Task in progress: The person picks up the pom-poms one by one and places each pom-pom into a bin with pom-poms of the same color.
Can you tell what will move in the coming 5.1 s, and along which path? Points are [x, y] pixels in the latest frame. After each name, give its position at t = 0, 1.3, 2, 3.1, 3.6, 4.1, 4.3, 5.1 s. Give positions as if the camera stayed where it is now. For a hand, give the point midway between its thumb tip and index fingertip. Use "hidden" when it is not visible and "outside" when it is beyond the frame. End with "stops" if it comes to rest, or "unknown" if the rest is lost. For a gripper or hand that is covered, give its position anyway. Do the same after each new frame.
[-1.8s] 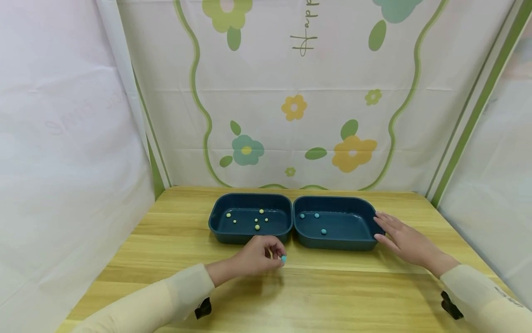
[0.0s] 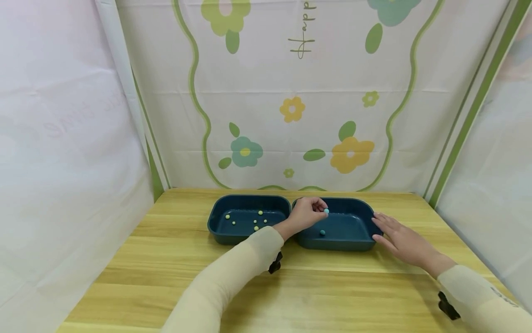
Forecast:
small blue pom-pom: [327, 211] [325, 209] [330, 229] stops
left hand: [329, 214] [328, 211] [324, 207] [286, 221] [264, 233] [248, 247] [247, 252] [251, 267]

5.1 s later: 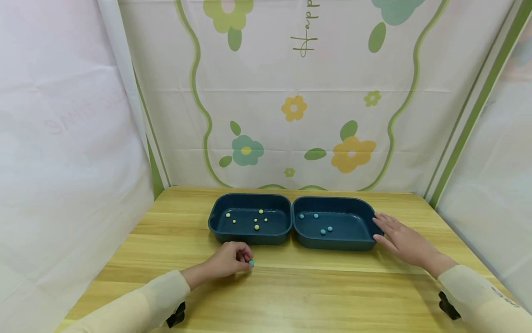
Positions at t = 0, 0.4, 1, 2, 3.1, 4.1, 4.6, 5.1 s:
small blue pom-pom: [251, 263] [251, 264] [251, 264] [264, 255] [296, 227] [320, 215] [320, 212] [318, 210]
left hand: [252, 266] [253, 267] [252, 267] [265, 258] [299, 231] [323, 217] [323, 214] [320, 213]

